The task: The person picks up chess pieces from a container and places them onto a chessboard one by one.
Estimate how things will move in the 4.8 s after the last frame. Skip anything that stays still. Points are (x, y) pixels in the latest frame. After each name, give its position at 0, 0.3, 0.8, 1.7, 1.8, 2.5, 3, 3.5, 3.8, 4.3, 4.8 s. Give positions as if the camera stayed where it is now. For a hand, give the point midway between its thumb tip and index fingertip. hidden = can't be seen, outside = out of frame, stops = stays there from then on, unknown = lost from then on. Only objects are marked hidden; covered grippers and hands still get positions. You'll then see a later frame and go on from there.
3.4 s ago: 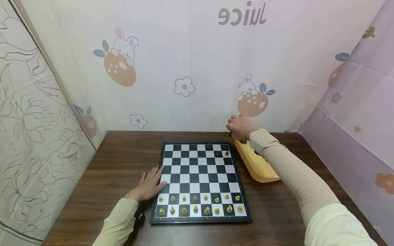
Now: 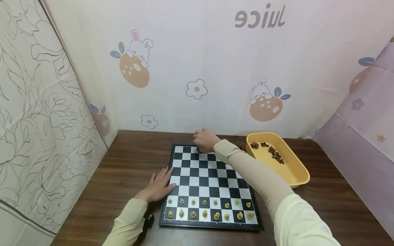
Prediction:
right hand: (204, 145) (201, 146) (202, 144) (231, 136) (236, 136) (264, 140) (277, 145) (281, 151) (282, 153) (281, 154) (280, 156)

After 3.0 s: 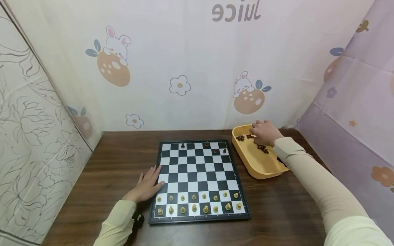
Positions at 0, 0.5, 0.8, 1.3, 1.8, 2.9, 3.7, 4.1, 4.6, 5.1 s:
dark brown chess pawn: hidden hidden hidden hidden hidden (255, 147) (254, 142) (250, 139) (242, 136) (232, 135)
right hand: (261, 137) (264, 143) (266, 144) (265, 146) (264, 147) (262, 146) (262, 140) (260, 136) (252, 133) (239, 134)

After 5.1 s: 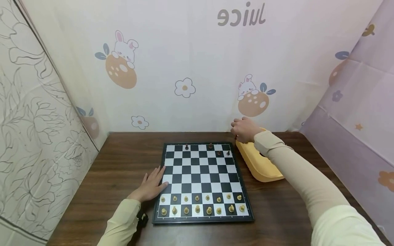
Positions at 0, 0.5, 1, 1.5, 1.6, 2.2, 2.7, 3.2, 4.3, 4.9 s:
dark brown chess pawn: (236, 137) (229, 139) (219, 142) (212, 145) (210, 146) (205, 150) (203, 152) stops
right hand: (243, 136) (235, 137) (225, 140) (217, 143) (215, 144) (212, 149) (208, 151) (210, 150) (238, 141) (252, 139)

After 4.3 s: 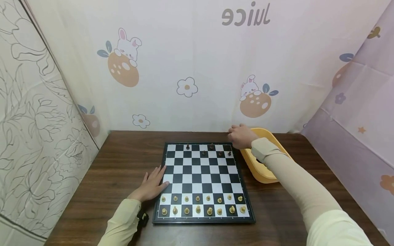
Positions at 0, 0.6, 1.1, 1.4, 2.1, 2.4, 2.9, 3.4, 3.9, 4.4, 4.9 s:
right hand: (239, 141) (254, 140) (257, 140) (255, 141) (255, 143) (255, 143) (256, 143) (259, 144) (258, 141) (257, 138) (251, 138)

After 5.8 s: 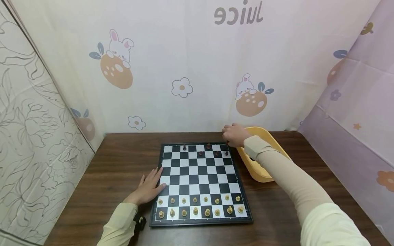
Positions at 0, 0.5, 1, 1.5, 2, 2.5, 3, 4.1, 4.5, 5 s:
right hand: (234, 143) (230, 145) (230, 146) (233, 144) (242, 138) (251, 139) (254, 137) (255, 142) stops

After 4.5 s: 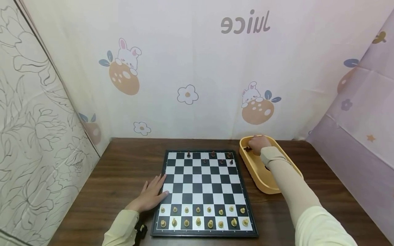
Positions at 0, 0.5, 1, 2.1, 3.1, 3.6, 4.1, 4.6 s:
dark brown chess piece: hidden (251, 150) (253, 150) (255, 148) (250, 144) (241, 143) (230, 142) (219, 146)
right hand: (262, 149) (261, 150) (264, 149) (263, 146) (260, 140) (250, 140) (237, 140) (225, 142)

